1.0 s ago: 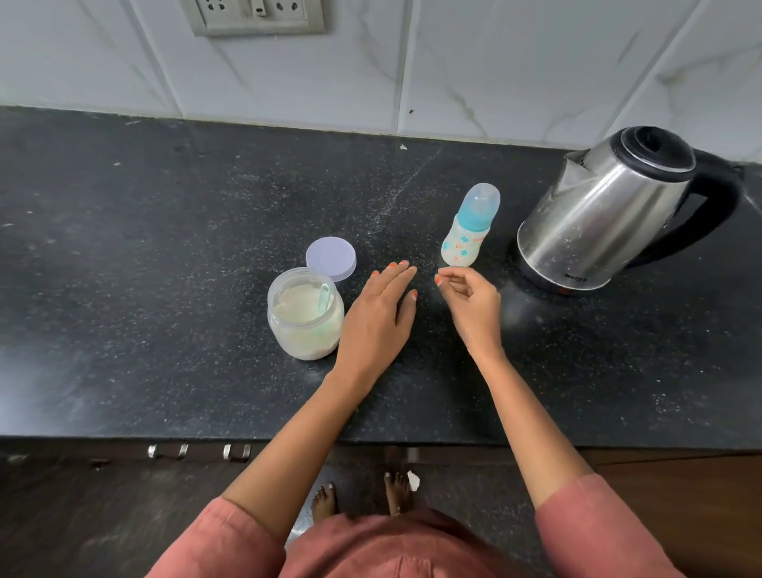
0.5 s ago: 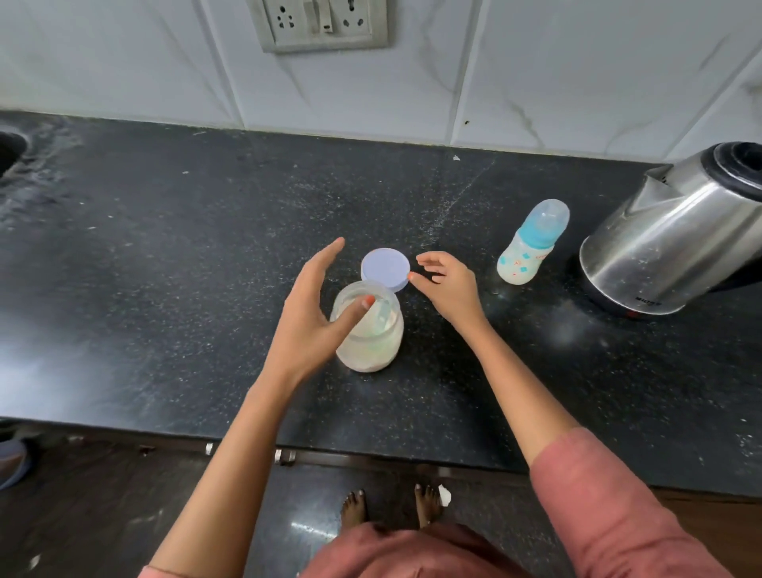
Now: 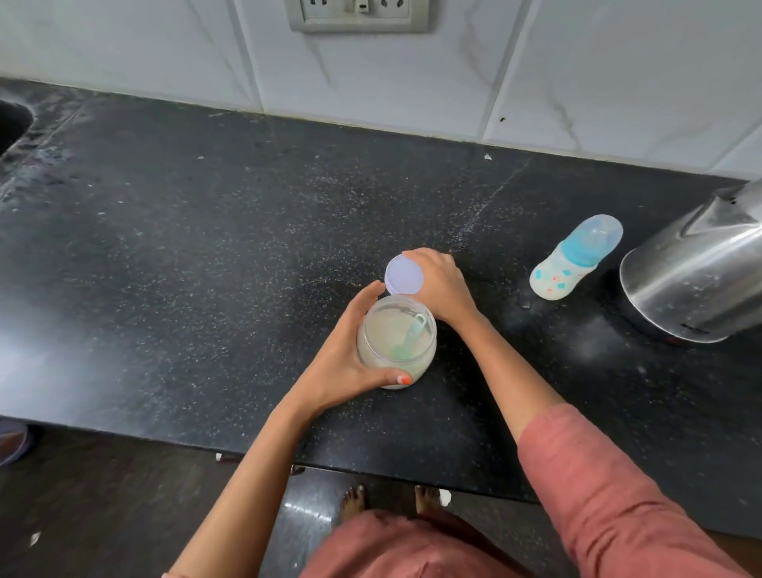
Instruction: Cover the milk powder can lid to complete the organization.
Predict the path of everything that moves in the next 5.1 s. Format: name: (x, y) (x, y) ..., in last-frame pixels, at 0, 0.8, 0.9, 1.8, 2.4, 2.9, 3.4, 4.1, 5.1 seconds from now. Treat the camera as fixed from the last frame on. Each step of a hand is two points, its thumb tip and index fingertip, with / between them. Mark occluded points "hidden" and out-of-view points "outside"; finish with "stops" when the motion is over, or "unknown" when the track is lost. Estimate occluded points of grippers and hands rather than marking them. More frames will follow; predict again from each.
clear milk powder jar: (398, 342) (392, 350) (390, 352) (394, 353) (392, 354) (394, 354) (391, 354) (395, 357) (425, 266)
round lavender lid: (407, 274) (410, 327) (403, 331) (396, 328) (395, 330) (396, 332) (395, 330) (400, 330) (431, 232)
left hand: (416, 381)/(385, 286) (415, 377)/(397, 298) (416, 378)/(398, 298) (413, 376)/(395, 302) (415, 376)/(394, 300) (416, 375)/(394, 299) (413, 377)/(394, 301) (409, 390)/(396, 302) (416, 298)/(404, 239)
right hand: (387, 297)/(405, 252) (398, 353)/(383, 278) (394, 358)/(377, 283) (375, 355)/(397, 285) (407, 370)/(355, 296) (392, 370)/(360, 287) (378, 363)/(366, 287) (393, 368)/(395, 280) (425, 300)/(441, 246)

